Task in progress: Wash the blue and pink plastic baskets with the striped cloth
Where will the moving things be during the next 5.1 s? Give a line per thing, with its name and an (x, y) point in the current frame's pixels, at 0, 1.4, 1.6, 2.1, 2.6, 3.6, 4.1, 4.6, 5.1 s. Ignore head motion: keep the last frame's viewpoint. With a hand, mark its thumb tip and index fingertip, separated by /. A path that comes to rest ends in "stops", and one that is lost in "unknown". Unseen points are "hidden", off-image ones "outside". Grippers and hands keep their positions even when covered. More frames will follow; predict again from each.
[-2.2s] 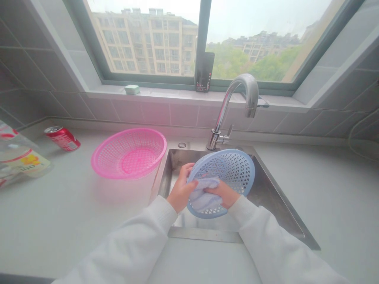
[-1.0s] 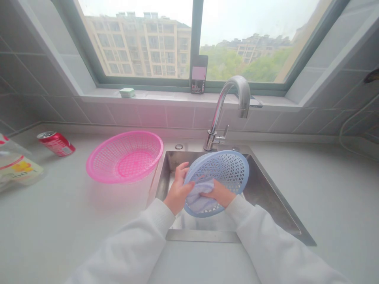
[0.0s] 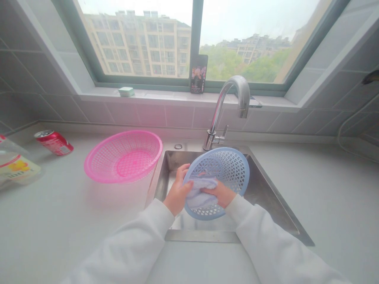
blue plastic basket: (216, 181) (217, 181) (214, 183) (215, 183) (216, 183) (217, 182) (215, 181) (212, 185) (210, 187)
lavender striped cloth: (201, 193) (202, 191) (199, 198) (200, 194) (203, 188) (203, 192) (201, 195) (197, 200) hidden
left hand: (193, 179)/(189, 166) (195, 181)/(191, 166) (196, 182)/(190, 166) (196, 182)/(191, 166) (197, 182)/(191, 166) (197, 184)/(191, 166) (194, 181)/(188, 165) (196, 183)/(190, 167) (202, 190)/(197, 166)
right hand: (197, 189)/(194, 180) (196, 188)/(193, 179) (195, 193)/(191, 182) (195, 191)/(192, 180) (196, 186)/(191, 179) (198, 188)/(193, 179) (197, 190)/(193, 181) (193, 198)/(189, 185) unknown

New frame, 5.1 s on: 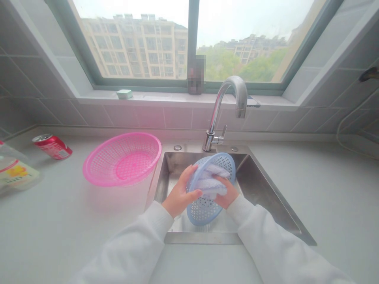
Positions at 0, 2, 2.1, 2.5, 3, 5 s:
lavender striped cloth: hidden (204, 190) (203, 190) (208, 184) (202, 193) hidden

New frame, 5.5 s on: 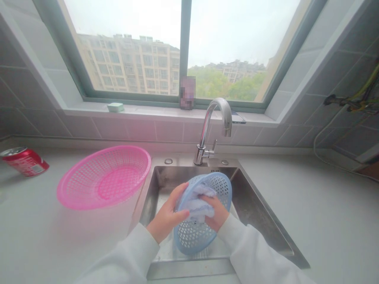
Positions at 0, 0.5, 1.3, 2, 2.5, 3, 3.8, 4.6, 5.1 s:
blue plastic basket: (203, 212) (202, 213) (202, 209) (204, 207) (200, 209) (199, 205) (203, 211) (199, 211) (200, 207)
lavender striped cloth: (198, 203) (197, 208) (197, 205) (195, 207) (192, 222) (200, 203) (192, 216) (190, 222) (200, 207)
left hand: (190, 211)/(188, 185) (189, 213)/(189, 187) (188, 211)/(187, 185) (187, 209)/(185, 183) (187, 215)/(189, 189) (191, 211)/(182, 180) (186, 211)/(186, 185) (187, 215)/(188, 188) (186, 218)/(190, 188)
right hand: (195, 195)/(191, 192) (189, 202)/(186, 197) (187, 204)/(184, 198) (186, 204)/(183, 200) (184, 215)/(182, 201) (196, 195)/(191, 191) (187, 208)/(185, 202) (185, 217)/(183, 206) (188, 212)/(185, 202)

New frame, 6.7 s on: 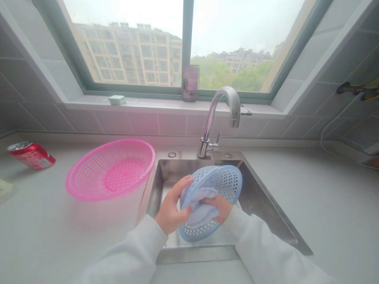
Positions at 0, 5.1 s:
blue plastic basket: (210, 201) (207, 194)

